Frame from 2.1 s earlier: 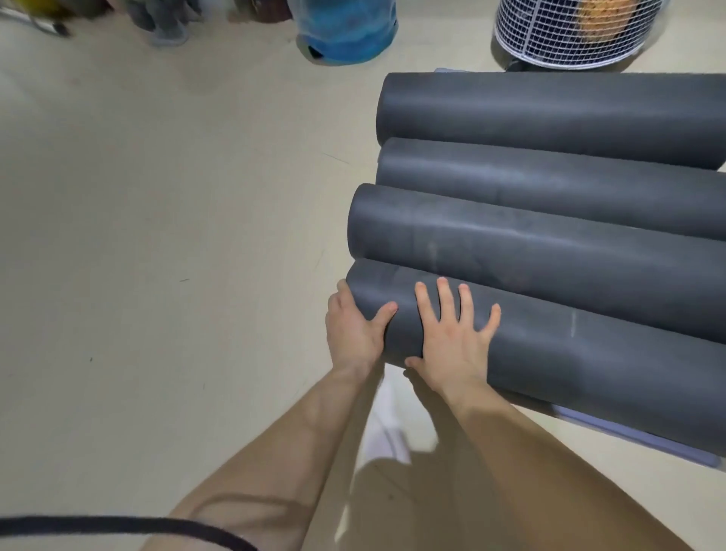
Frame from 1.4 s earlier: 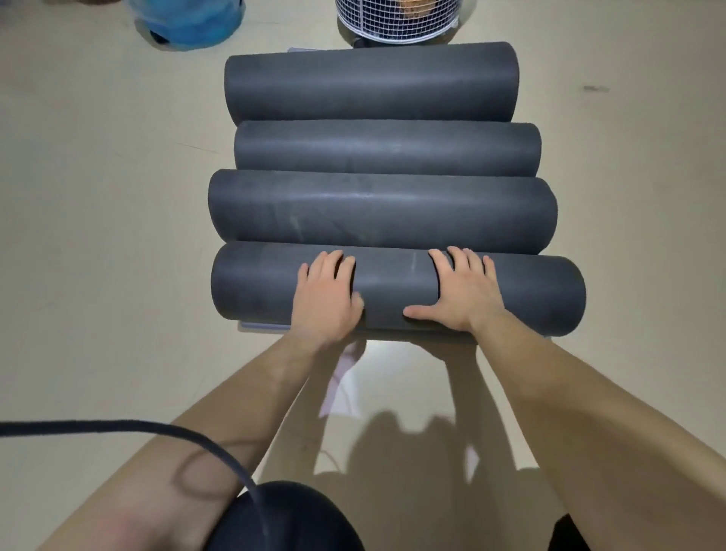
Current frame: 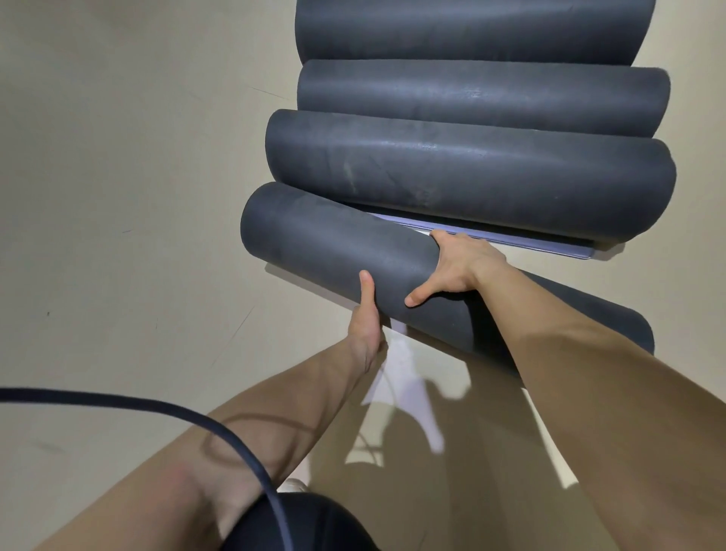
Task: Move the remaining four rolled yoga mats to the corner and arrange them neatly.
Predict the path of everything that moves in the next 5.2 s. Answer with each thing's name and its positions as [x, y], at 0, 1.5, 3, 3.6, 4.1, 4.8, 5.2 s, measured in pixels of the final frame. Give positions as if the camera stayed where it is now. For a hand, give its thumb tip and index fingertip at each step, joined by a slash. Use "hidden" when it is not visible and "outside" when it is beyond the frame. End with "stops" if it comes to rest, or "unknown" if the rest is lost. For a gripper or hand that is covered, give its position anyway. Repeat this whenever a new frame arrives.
rolled dark gray yoga mat: [437, 284] [435, 288] hidden hidden hidden hidden outside
left hand: [364, 270]/[394, 294] [396, 257]/[386, 286] unknown

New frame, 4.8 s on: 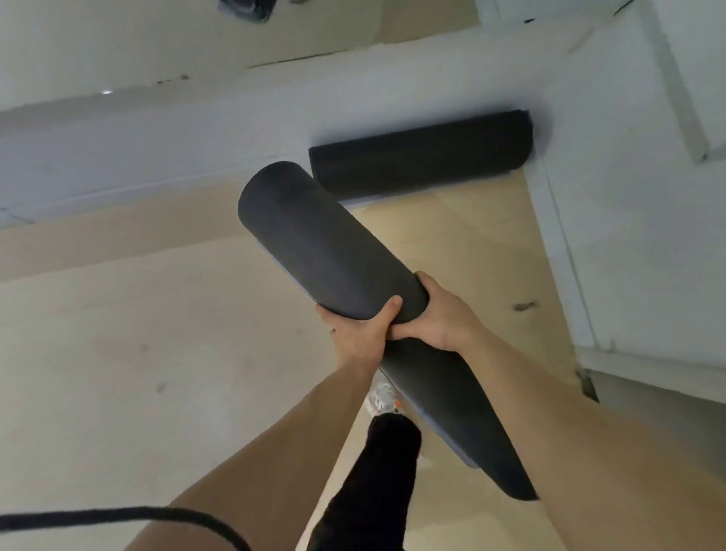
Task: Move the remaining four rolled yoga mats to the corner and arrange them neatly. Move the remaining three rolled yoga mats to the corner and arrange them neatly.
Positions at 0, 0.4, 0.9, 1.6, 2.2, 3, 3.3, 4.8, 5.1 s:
rolled dark gray yoga mat: [395, 327] [437, 235] [446, 199] [450, 195] [472, 177] [472, 177] hidden hidden hidden
left hand: [404, 294]/[331, 294] [429, 230]/[383, 260] [435, 194]/[407, 231] [432, 221]/[413, 227] [419, 214]/[389, 198] outside unknown
right hand: [379, 333]/[401, 288] [426, 254]/[422, 208] [443, 217]/[428, 177] [469, 229]/[467, 181] [458, 211]/[455, 146] outside unknown

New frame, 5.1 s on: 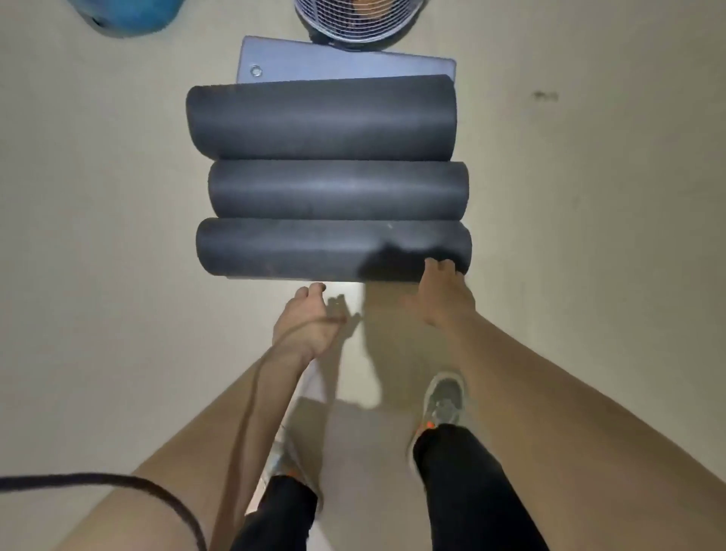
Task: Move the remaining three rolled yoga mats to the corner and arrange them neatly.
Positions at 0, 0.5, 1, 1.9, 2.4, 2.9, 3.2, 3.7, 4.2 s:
rolled dark gray yoga mat: [334, 249] [317, 245] [310, 243] [346, 240] [355, 245] [343, 243] [342, 251] [348, 243] [341, 250]
left hand: [339, 304]/[321, 286] [435, 287]/[439, 231] [418, 285]/[432, 234] [265, 265]/[240, 222] [235, 233]/[184, 228] [294, 271]/[265, 225] [296, 289]/[274, 240] [298, 273]/[257, 259] [292, 275]/[297, 295]
right hand: [418, 295]/[431, 264] [444, 264]/[473, 254] [435, 247]/[444, 250] [312, 272]/[312, 220] [279, 282]/[281, 221] [314, 283]/[321, 221] [325, 299]/[332, 242] [309, 284]/[311, 226] [300, 286]/[307, 231]

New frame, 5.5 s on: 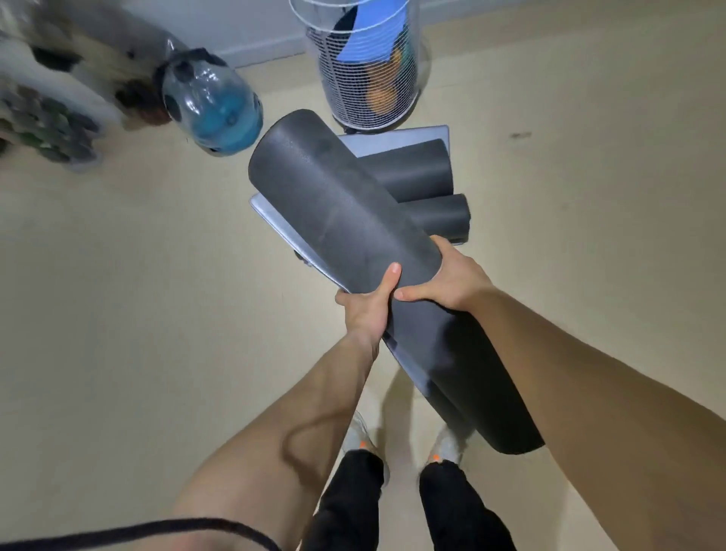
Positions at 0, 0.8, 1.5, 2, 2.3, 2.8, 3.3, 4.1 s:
rolled dark gray yoga mat: [399, 284] outside outside outside outside outside outside outside
left hand: [396, 267]/[357, 288] outside outside outside outside outside outside outside
right hand: [394, 293]/[419, 242] outside outside outside outside outside outside outside

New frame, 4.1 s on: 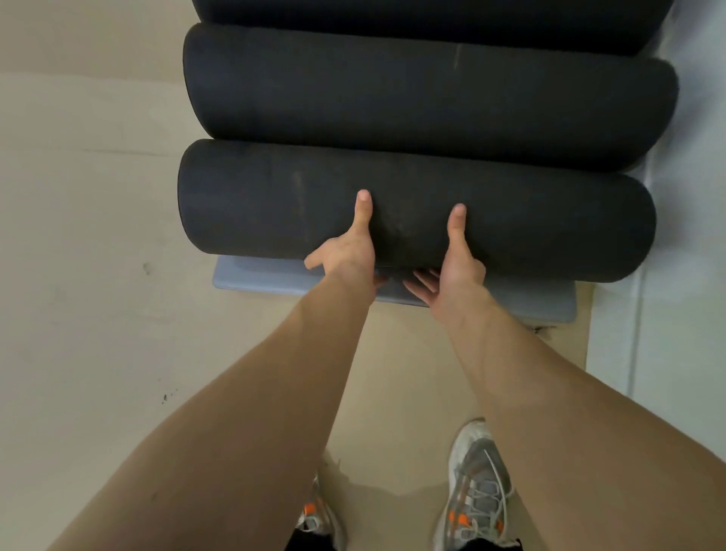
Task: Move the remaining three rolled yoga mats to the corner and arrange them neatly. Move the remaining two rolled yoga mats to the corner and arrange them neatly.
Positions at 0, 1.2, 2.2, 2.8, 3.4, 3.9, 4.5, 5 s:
rolled dark gray yoga mat: [415, 211] [411, 221] [425, 209] [369, 199] [369, 199] hidden hidden hidden
left hand: [361, 188]/[337, 251] [367, 188]/[353, 246] [369, 253]/[369, 158] [201, 330]/[198, 261] unknown
right hand: [448, 208]/[441, 247] [448, 217]/[446, 256] [445, 261]/[477, 169] [457, 240]/[521, 124] unknown

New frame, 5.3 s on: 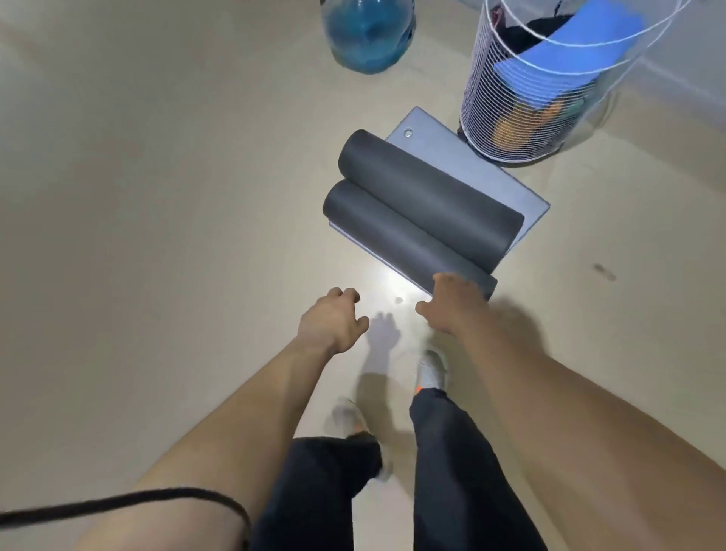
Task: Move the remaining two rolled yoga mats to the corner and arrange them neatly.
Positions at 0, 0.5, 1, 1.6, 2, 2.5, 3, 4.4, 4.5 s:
rolled dark gray yoga mat: [408, 243] [408, 243] [397, 237] [404, 240] [418, 250] [424, 253] [419, 253] [415, 255] [407, 267]
left hand: [363, 314]/[353, 294] [375, 284]/[376, 270] [429, 296]/[454, 262] [430, 289]/[449, 263] [361, 227]/[356, 206] [353, 212]/[329, 189] [353, 220]/[329, 195] [392, 241]/[373, 255] [387, 251]/[363, 260]
right hand: [421, 303]/[438, 290] [420, 314]/[441, 312] [455, 289]/[480, 300] [464, 286]/[473, 297] [387, 257]/[414, 242] [382, 262]/[415, 230] [382, 269]/[414, 236] [387, 263]/[418, 238] [380, 270]/[411, 249]

